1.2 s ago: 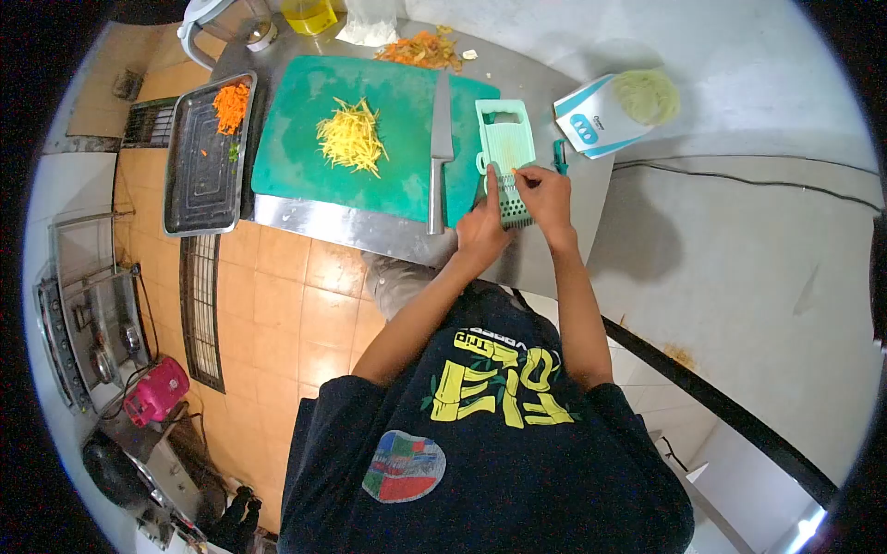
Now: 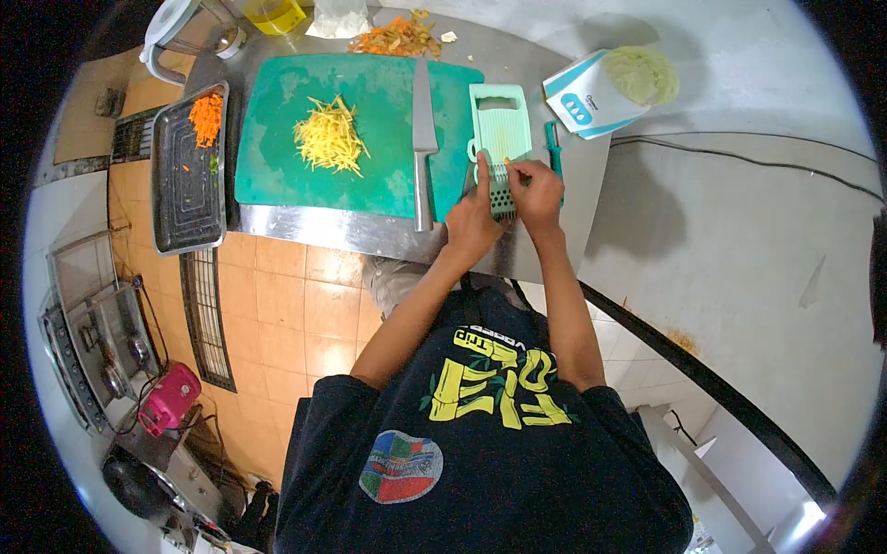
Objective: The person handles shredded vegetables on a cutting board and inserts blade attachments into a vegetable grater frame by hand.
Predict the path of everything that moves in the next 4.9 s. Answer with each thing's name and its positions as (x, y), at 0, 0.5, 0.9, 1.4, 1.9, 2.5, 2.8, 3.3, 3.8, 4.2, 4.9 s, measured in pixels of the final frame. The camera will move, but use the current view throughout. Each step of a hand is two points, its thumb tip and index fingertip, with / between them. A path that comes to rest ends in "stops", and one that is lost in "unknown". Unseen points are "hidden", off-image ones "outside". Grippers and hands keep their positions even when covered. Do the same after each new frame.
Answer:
left hand: (503, 222)/(474, 153) (504, 224)/(475, 153) (503, 223)/(476, 153) (509, 221)/(478, 154) (501, 224)/(476, 154) (509, 220)/(475, 153) (508, 219)/(476, 152) (498, 224)/(475, 155) (506, 220)/(476, 153) (505, 220)/(477, 155) (506, 211)/(458, 165)
right hand: (511, 167)/(514, 166) (509, 168)/(511, 165) (511, 168)/(513, 168) (512, 168)/(517, 166) (515, 164)/(515, 164) (513, 170)/(515, 164) (512, 172)/(514, 165) (513, 166)/(514, 161) (510, 173)/(512, 169) (512, 177)/(512, 171) (533, 181)/(536, 177)

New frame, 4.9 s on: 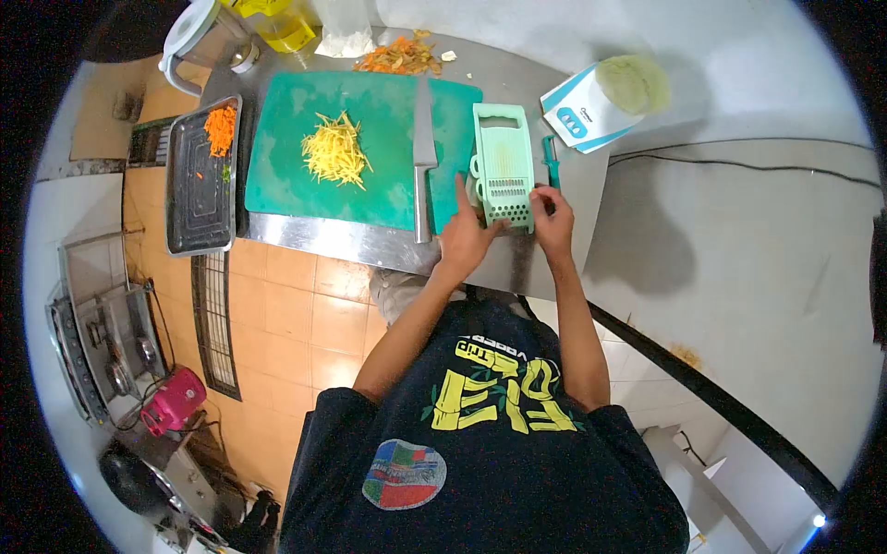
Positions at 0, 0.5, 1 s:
mint green plastic grater: (504, 166) (492, 145) (446, 219)
left hand: (503, 224)/(457, 180) (456, 222)/(451, 195) (372, 236)/(383, 226)
right hand: (532, 194)/(534, 191) (525, 205)/(528, 202) (558, 172)/(518, 163)

